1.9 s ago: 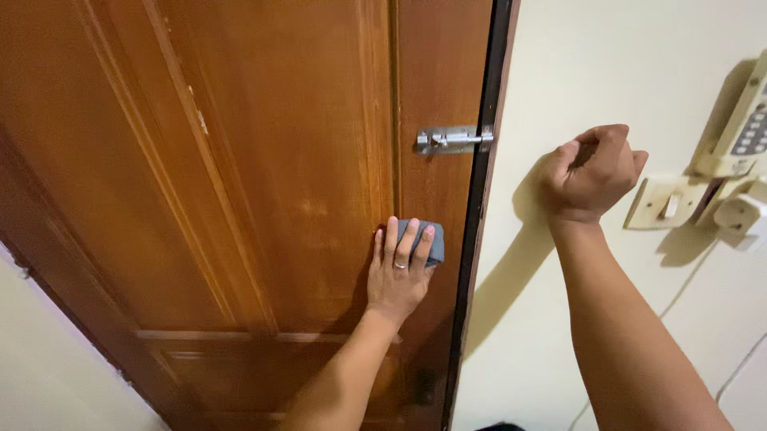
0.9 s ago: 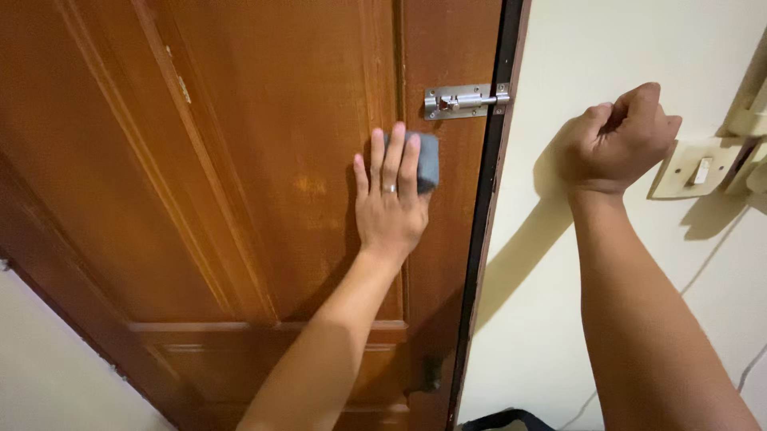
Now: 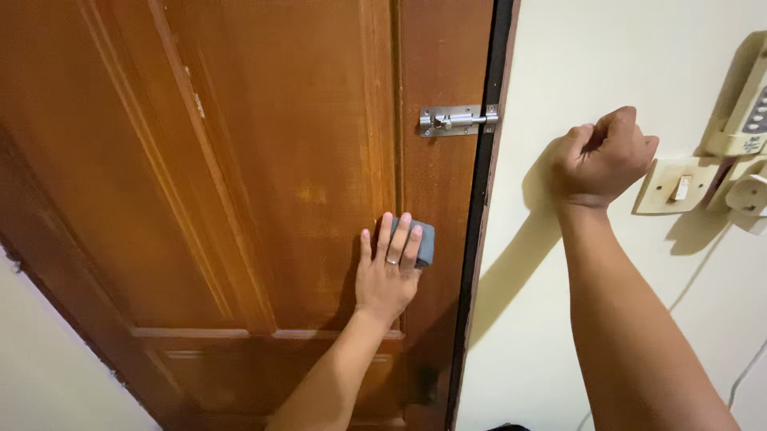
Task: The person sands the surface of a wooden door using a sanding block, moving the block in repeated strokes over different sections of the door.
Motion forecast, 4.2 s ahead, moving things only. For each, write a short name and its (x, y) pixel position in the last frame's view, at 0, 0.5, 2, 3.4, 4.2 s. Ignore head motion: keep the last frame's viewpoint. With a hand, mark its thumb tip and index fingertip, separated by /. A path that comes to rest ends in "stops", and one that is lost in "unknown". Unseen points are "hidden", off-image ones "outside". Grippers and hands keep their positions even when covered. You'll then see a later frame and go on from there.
gray sanding block: (411, 243) (436, 237) (471, 180) (405, 239) (402, 203)
left hand: (419, 255)/(419, 223) (454, 258)/(443, 221) (482, 201)/(476, 160) (428, 248)/(411, 216) (418, 225)/(401, 189)

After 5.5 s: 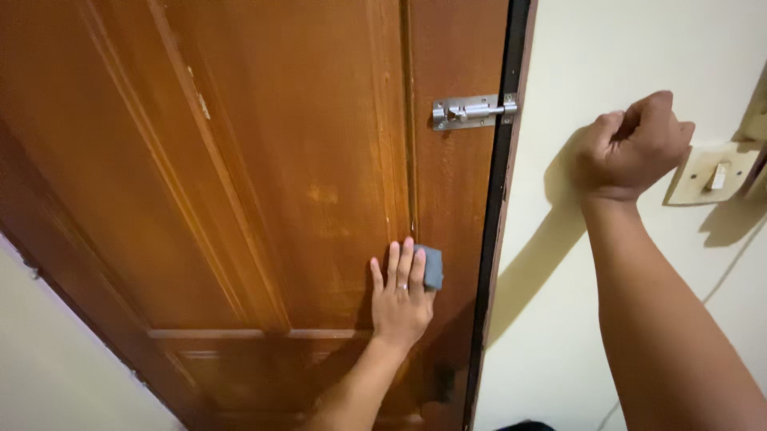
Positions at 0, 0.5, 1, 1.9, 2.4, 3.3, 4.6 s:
gray sanding block: (422, 267) (427, 273) (431, 291) (447, 237) (454, 177) (489, 188) (467, 313)
left hand: (434, 285)/(419, 253) (439, 288)/(425, 255) (441, 305)/(432, 273) (463, 256)/(448, 218) (479, 207)/(455, 163) (504, 208)/(507, 180) (473, 333)/(483, 304)

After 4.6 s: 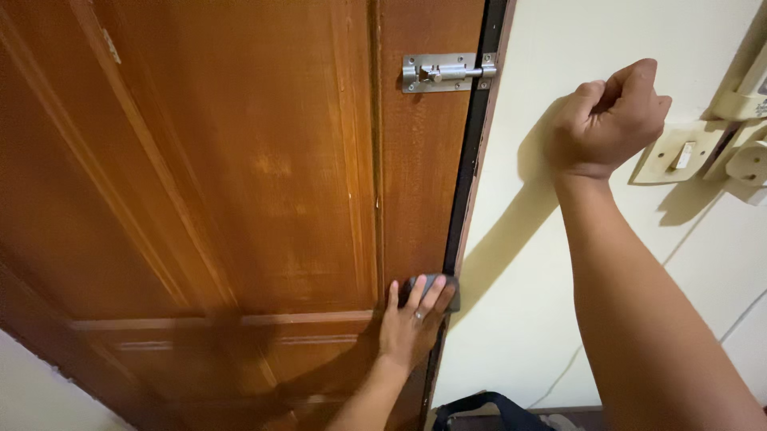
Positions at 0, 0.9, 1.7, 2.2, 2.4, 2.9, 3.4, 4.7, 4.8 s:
gray sanding block: (435, 292) (406, 197) (395, 168) (396, 248) (397, 295) (459, 135) (432, 299) (455, 231) (461, 209)
left hand: (441, 312)/(452, 282) (422, 220)/(419, 187) (414, 193)/(406, 156) (410, 265)/(409, 243) (402, 310)/(408, 289) (479, 164)/(476, 117) (432, 317)/(452, 296) (464, 254)/(473, 221) (477, 238)/(478, 199)
right hand: (600, 109)/(601, 103) (606, 111)/(604, 102) (604, 112)/(603, 104) (602, 111)/(603, 103) (603, 109)/(600, 102) (609, 108)/(608, 101) (605, 107)/(606, 99) (613, 107)/(619, 101) (611, 108)/(616, 104)

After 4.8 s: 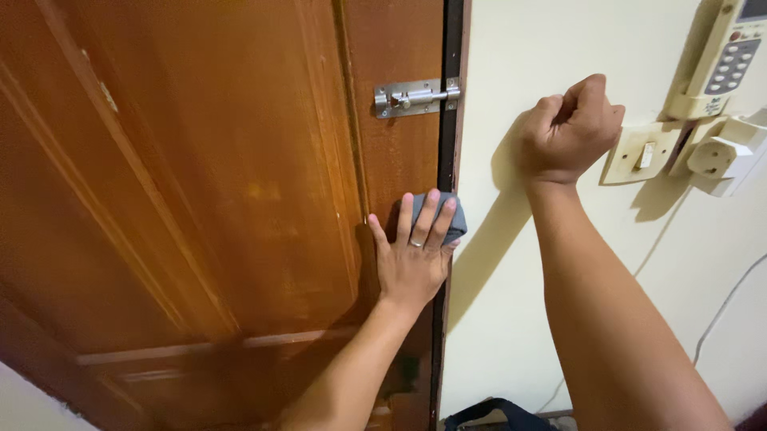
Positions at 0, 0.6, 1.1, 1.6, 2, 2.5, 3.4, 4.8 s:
gray sanding block: (436, 218) (412, 310) (355, 110) (371, 273) (370, 334) (297, 341) (304, 423) (303, 391)
left hand: (454, 244)/(450, 207) (409, 323)/(425, 302) (381, 137)/(346, 87) (383, 292)/(365, 259) (358, 353)/(368, 321) (285, 357)/(287, 327) outside/(295, 398) (284, 390)/(295, 389)
right hand: (561, 117)/(564, 113) (559, 117)/(561, 115) (561, 119)/(563, 114) (559, 124)/(559, 117) (561, 123)/(558, 114) (568, 116)/(563, 109) (535, 150)/(531, 151) (305, 375)/(301, 358)

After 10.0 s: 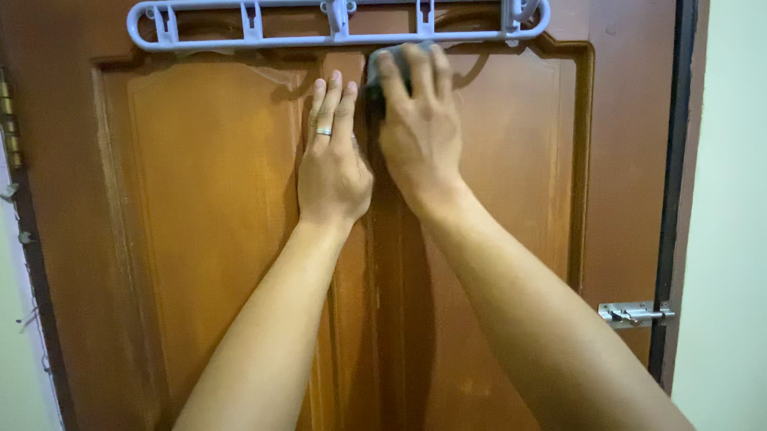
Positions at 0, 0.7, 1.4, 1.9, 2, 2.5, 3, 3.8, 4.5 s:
gray sanding block: (404, 77) (552, 75) (554, 117) (549, 164) (549, 192) (529, 112) (434, 115) (393, 75) (376, 83)
left hand: (343, 137)/(350, 83) (341, 138)/(347, 87) (344, 135)/(354, 84) (367, 141)/(357, 88) (368, 141)/(357, 87) (371, 140)/(352, 83) (352, 133)/(336, 78) (331, 139)/(321, 82) (340, 139)/(324, 90)
right hand: (403, 102)/(385, 55) (548, 95)/(552, 46) (570, 141)/(554, 93) (563, 193)/(547, 148) (561, 216)/(545, 170) (495, 140)/(513, 94) (424, 142)/(430, 96) (373, 112)/(379, 56) (349, 110)/(366, 59)

